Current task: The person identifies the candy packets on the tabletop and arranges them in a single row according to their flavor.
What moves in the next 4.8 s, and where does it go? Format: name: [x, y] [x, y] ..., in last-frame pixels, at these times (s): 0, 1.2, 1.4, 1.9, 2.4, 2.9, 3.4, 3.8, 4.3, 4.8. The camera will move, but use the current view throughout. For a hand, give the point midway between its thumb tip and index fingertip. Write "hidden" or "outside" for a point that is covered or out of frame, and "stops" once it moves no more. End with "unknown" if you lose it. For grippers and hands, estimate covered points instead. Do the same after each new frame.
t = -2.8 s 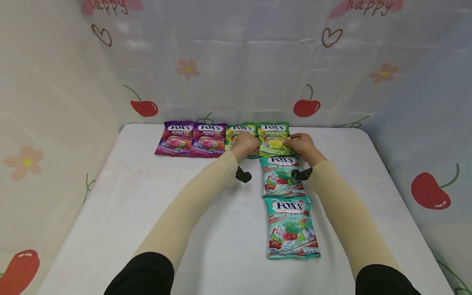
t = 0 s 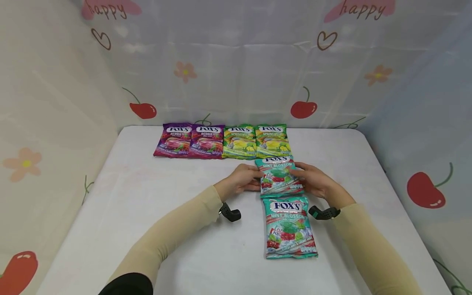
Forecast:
teal Fox's mint candy packet: [279, 176] [283, 160] [287, 155] [300, 143] [306, 139] [305, 140] stops
left hand: [265, 172] [269, 156] [272, 154] [285, 150] [292, 147] [293, 149] [289, 150] [288, 154] [276, 164] [264, 172]
right hand: [292, 165] [295, 155] [299, 151] [310, 138] [316, 134] [317, 135] [318, 141] [323, 143] [331, 152] [325, 167]

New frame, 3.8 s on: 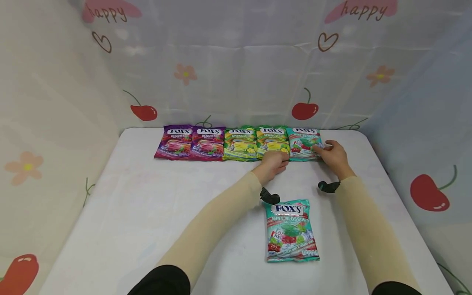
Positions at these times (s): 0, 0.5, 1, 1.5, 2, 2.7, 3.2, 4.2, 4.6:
teal Fox's mint candy packet: [291, 230] [291, 230] [291, 230] [291, 230] [291, 230] [290, 230] [291, 227] [300, 201] [309, 189]
left hand: [290, 155] [277, 166] [264, 174] [258, 192] [258, 210] [267, 220] [277, 221] [288, 198] [299, 186]
right hand: [324, 144] [333, 154] [326, 169] [318, 188] [317, 206] [307, 216] [302, 215] [310, 206] [322, 194]

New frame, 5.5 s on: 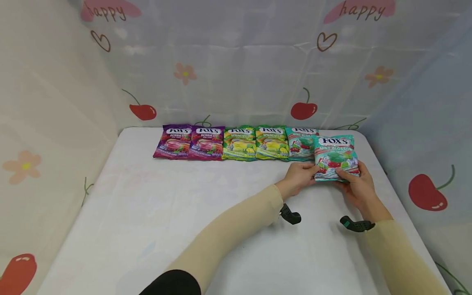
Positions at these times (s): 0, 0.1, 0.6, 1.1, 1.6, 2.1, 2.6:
teal Fox's mint candy packet: [336, 158] [337, 154] [338, 144] stops
left hand: [321, 166] [321, 165] [326, 157] [330, 159] [331, 161] [322, 159] [309, 157]
right hand: [347, 161] [347, 157] [348, 146] [348, 145] [350, 151] [352, 146] [321, 143]

